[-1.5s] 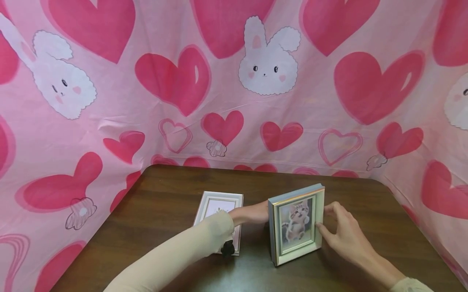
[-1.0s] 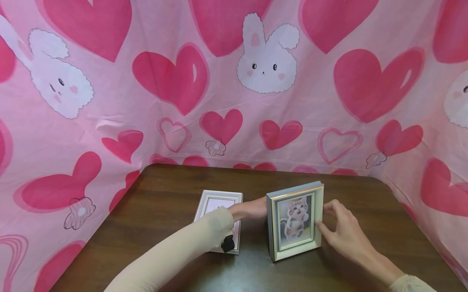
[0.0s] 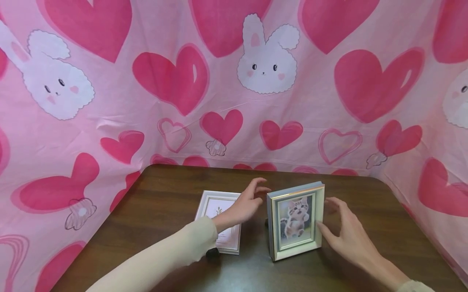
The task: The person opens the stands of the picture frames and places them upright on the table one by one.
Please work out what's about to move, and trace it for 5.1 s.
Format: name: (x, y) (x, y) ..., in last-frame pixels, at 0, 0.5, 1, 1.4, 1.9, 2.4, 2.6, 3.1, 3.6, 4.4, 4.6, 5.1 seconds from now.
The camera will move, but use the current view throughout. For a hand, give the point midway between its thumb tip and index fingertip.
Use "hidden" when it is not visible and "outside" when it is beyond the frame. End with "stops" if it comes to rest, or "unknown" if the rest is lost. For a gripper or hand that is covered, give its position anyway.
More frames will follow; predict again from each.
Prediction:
cream picture frame with kitten photo: (296, 221) (296, 222) (296, 221) (296, 221) (296, 220) (297, 219) (298, 219) (300, 216) (303, 213) (307, 210) stops
left hand: (267, 192) (270, 206) (279, 220) stops

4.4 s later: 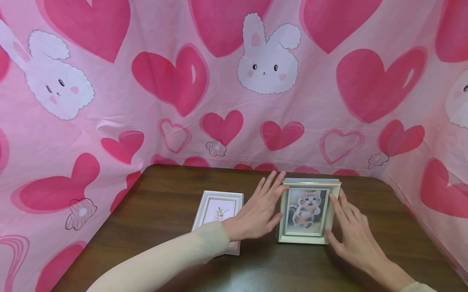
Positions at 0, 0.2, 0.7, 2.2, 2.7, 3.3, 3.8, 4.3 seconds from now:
left hand: (287, 204) (288, 203) (289, 201) (278, 204) (271, 236) (272, 241) (266, 237) (255, 229)
right hand: (331, 217) (332, 217) (333, 215) (333, 219) (310, 240) (297, 244) (286, 235) (274, 227)

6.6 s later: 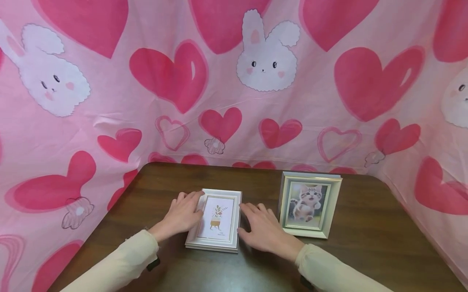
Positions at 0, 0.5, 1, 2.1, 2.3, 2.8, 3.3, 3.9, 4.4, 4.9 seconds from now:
left hand: (202, 204) (199, 210) (198, 216) stops

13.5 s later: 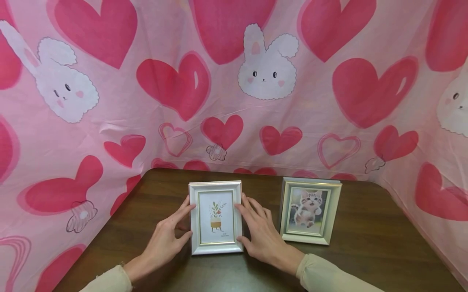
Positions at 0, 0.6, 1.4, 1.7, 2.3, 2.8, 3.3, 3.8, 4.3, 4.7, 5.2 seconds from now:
left hand: (193, 222) (192, 222) (190, 218) (189, 219) (189, 220) (188, 221) (188, 222) (188, 224) (188, 226) (188, 229) (188, 234)

